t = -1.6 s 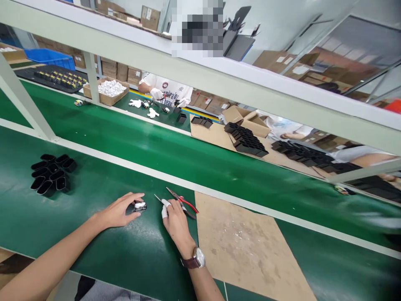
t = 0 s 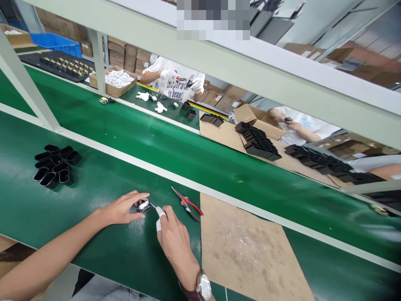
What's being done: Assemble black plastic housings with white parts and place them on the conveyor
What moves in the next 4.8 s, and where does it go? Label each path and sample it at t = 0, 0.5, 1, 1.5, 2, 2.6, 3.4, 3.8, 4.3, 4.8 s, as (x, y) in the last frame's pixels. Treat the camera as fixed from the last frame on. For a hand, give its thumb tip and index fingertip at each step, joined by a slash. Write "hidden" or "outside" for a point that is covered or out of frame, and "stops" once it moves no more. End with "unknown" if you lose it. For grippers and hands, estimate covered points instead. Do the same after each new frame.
black housing with white insert: (143, 207) (143, 207) (144, 207) (142, 206) (143, 206) (142, 207) (149, 208) (154, 207) stops
black housing with white insert: hidden hidden hidden hidden hidden hidden (225, 232) (225, 232) (209, 227) (168, 202)
metal tweezers: (155, 208) (154, 208) (155, 209) (156, 206) (158, 209) (157, 208) (157, 209) (175, 217) (168, 217) (168, 217)
left hand: (142, 215)/(150, 195) (142, 215)/(150, 196) (143, 216)/(150, 196) (142, 214)/(151, 195) (140, 212)/(152, 196) (140, 212)/(152, 195) (144, 209)/(150, 194) (144, 211)/(150, 197) (144, 211)/(151, 203) (145, 211)/(152, 206)
right hand: (166, 221)/(158, 217) (166, 221)/(158, 216) (166, 222)/(157, 217) (168, 218)/(161, 217) (172, 220)/(163, 220) (171, 220)/(162, 220) (159, 214)/(157, 214) (175, 225)/(172, 216) (206, 231)/(208, 218) (169, 207)/(168, 194)

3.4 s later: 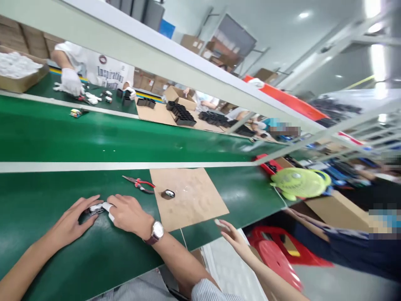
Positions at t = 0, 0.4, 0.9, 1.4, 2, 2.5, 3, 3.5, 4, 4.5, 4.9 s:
black housing with white insert: (91, 212) (97, 208) (89, 212) (91, 210) (89, 204) (52, 228) (52, 228) (52, 228) (52, 228) (77, 209) (79, 205)
black housing with white insert: (168, 194) (168, 194) (156, 197) (118, 194) (118, 196) (99, 215) (95, 218) (97, 217) (126, 192) stops
metal tweezers: (107, 207) (127, 204) (121, 209) stops
left hand: (95, 214)/(99, 196) (96, 216)/(99, 199) (94, 216)/(99, 205) (95, 216)/(100, 208) (94, 215)/(99, 199) (101, 221)/(94, 202) (97, 220)/(90, 205) (98, 220)/(93, 204) (97, 216)/(89, 190) (96, 217)/(98, 193) (93, 214)/(98, 194)
right hand: (112, 210)/(111, 211) (131, 210)/(127, 204) (155, 201)/(154, 190) (121, 199)/(115, 187) (122, 200)/(114, 199) (104, 211)/(102, 206) (97, 216)/(90, 213) (94, 218)/(88, 218) (124, 198)/(124, 188) (110, 215)/(104, 204) (102, 216)/(91, 210)

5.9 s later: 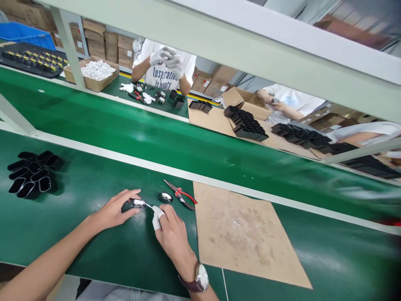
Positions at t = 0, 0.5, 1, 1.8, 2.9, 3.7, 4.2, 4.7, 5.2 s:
black housing with white insert: (136, 204) (132, 204) (130, 204) (134, 204) (144, 211) (160, 213) (146, 210) (156, 193) (150, 145)
metal tweezers: (152, 207) (148, 206) (148, 204) (160, 213) (178, 222) stops
left hand: (137, 208)/(142, 191) (137, 209)/(143, 191) (137, 209)/(142, 191) (136, 210)/(145, 206) (136, 211)/(145, 208) (140, 198)/(141, 197) (137, 197)/(143, 197) (142, 187)/(138, 174) (145, 161)/(141, 146)
right hand: (159, 216)/(153, 212) (155, 210)/(150, 209) (156, 208)/(151, 211) (166, 214)/(160, 208) (149, 218)/(146, 204) (145, 212)/(153, 196) (141, 211)/(144, 192) (172, 211)/(185, 192) (174, 206)/(177, 192)

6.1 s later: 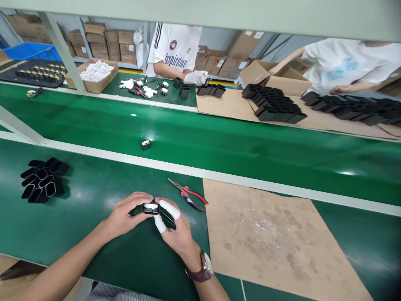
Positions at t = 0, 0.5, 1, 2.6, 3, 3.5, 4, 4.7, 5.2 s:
black housing with white insert: (149, 209) (149, 210) (150, 211) (155, 211) (149, 213) (137, 207) (135, 207) (133, 206) (144, 218)
left hand: (150, 214)/(154, 201) (150, 215)/(154, 202) (148, 223)/(151, 198) (151, 216)/(154, 202) (151, 219)/(156, 203) (147, 214)/(143, 196) (146, 213)/(142, 195) (145, 213)/(141, 194) (146, 220)/(157, 208)

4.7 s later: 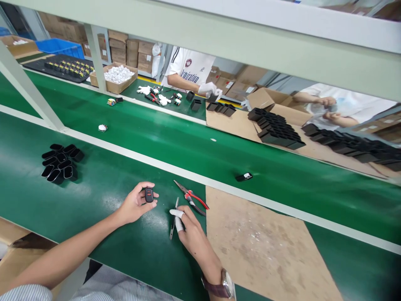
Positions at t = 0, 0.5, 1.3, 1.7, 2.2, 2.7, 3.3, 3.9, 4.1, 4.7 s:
black housing with white insert: (149, 195) (158, 206) (158, 206) (168, 188) (172, 169) (201, 156) stops
metal tweezers: (174, 218) (179, 217) (187, 215) stops
white plastic insert: (102, 128) (102, 128) (102, 128) (102, 128) (102, 128) (134, 162) (155, 185) (145, 189) (145, 191) (148, 200)
black plastic housing shell: hidden hidden hidden hidden hidden hidden hidden (60, 173) (81, 179) (135, 191)
left hand: (156, 204)/(153, 188) (155, 212)/(168, 202) (141, 215)/(149, 216) (144, 205)/(153, 203) (153, 177)/(160, 169) (162, 149)/(161, 138) (153, 192)/(160, 180) (74, 182)/(69, 176) (83, 185)/(82, 186) (136, 200)/(143, 180)
right hand: (180, 219)/(169, 210) (164, 214)/(167, 194) (160, 213)/(154, 206) (166, 214)/(158, 205) (165, 218)/(155, 213) (177, 213)/(178, 205) (171, 213)/(166, 209) (155, 190)/(160, 174) (149, 196)/(147, 186) (161, 208)/(148, 192)

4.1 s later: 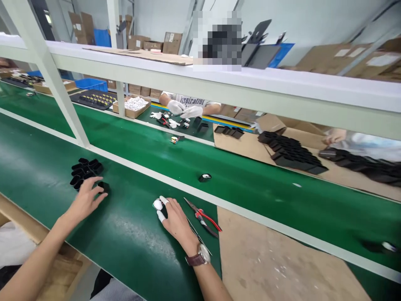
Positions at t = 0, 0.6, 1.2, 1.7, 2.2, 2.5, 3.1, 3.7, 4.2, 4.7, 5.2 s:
white plastic insert: (157, 204) (160, 213) (157, 215) (167, 210) (160, 209) (159, 208) (159, 208) (160, 208) (160, 208) (159, 210) (158, 210)
black plastic housing shell: (103, 187) (148, 204) (147, 203) (148, 196) (153, 207) (153, 208) stops
left hand: (105, 193)/(103, 194) (148, 212)/(155, 194) (147, 209)/(156, 192) (152, 206)/(156, 202) (154, 213)/(159, 195) (153, 213)/(159, 196) (153, 213)/(159, 198) (154, 213)/(160, 199) (154, 213)/(160, 198) (155, 215)/(161, 201) (156, 217)/(160, 199)
right hand: (161, 210)/(159, 200) (172, 223)/(160, 205) (162, 220)/(158, 208) (170, 217)/(169, 204) (166, 217)/(162, 203) (164, 217)/(166, 199) (163, 215)/(162, 197) (164, 215)/(161, 200) (164, 216)/(161, 199) (165, 218)/(162, 201) (164, 221)/(161, 212)

